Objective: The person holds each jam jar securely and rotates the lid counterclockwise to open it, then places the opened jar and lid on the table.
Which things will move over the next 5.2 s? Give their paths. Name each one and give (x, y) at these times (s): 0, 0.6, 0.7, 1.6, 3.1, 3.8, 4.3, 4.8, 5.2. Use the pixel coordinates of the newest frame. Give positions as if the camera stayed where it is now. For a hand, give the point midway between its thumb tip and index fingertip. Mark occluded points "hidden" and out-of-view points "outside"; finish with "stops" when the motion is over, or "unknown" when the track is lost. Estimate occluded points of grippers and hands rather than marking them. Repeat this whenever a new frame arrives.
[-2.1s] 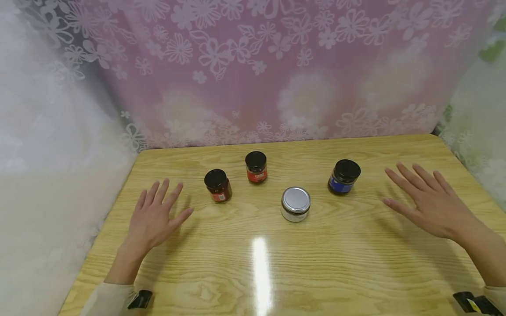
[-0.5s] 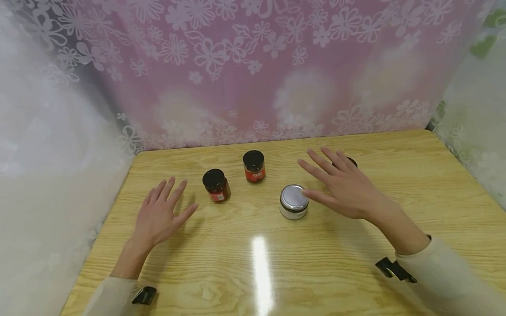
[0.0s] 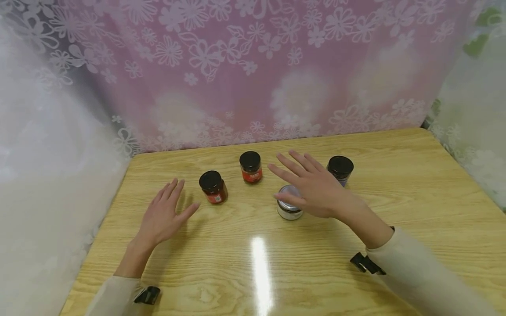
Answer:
left hand: (197, 192) (200, 192) (201, 192) (209, 191) (224, 190) stops

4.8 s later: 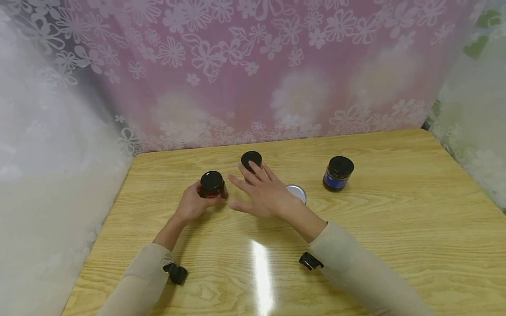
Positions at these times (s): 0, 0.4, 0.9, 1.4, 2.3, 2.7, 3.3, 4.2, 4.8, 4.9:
glass jam jar with pink-red label: (213, 190) (212, 190) (208, 192) (212, 189) (224, 198) (228, 201) (239, 207) (246, 219) (248, 226) (248, 226)
black jar lid with white inside: (212, 181) (212, 181) (207, 180) (211, 177) (226, 183) (231, 186) (245, 196) (256, 210) (258, 215) (258, 216)
left hand: (226, 191) (224, 191) (221, 192) (226, 190) (238, 198) (244, 202) (254, 210) (264, 219) (266, 225) (266, 226)
right hand: (235, 190) (238, 189) (242, 186) (254, 180) (268, 182) (273, 185) (267, 189) (248, 203) stops

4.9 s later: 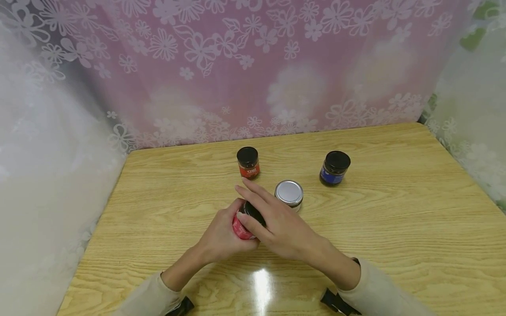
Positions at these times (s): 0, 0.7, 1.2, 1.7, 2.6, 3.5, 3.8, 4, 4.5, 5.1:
glass jam jar with pink-red label: (244, 223) (246, 223) (247, 229) (246, 230) (246, 231) (243, 237) (242, 239) (243, 240) (242, 238) (238, 233)
black jar lid with white inside: (255, 212) (259, 213) (260, 218) (258, 220) (261, 222) (258, 228) (257, 231) (258, 232) (262, 227) (274, 219)
left hand: (263, 223) (263, 225) (265, 231) (264, 232) (263, 233) (260, 239) (257, 244) (257, 244) (255, 243) (252, 237)
right hand: (242, 201) (251, 209) (253, 215) (251, 220) (255, 224) (254, 230) (254, 235) (254, 236) (261, 232) (275, 224)

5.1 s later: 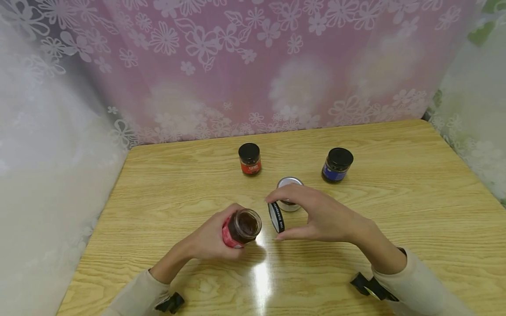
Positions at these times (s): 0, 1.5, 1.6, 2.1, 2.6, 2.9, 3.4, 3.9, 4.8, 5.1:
glass jam jar with pink-red label: (240, 230) (220, 193) (218, 190) (213, 181) (210, 182) (210, 181) (209, 177) (211, 176) (214, 168) (214, 167)
black jar lid with white inside: (276, 217) (270, 217) (269, 216) (260, 215) (258, 214) stops
left hand: (254, 234) (236, 194) (234, 190) (228, 182) (227, 182) (225, 180) (223, 177) (225, 175) (227, 167) (227, 166)
right hand: (277, 221) (271, 219) (269, 218) (262, 217) stops

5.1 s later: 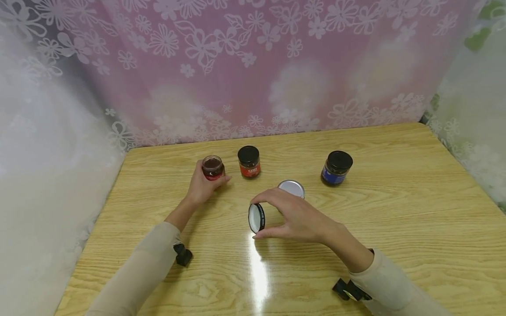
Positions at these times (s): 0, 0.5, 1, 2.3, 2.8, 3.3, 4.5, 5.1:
black jar lid with white inside: (256, 218) (255, 219) (258, 220) (248, 215) (238, 207) (230, 205) (216, 201) (217, 202)
left hand: (226, 168) (227, 168) (227, 170) (192, 184) (187, 189) (182, 191) unknown
right hand: (259, 219) (257, 220) (259, 220) (251, 216) (240, 206) (231, 203) (220, 201) (219, 201)

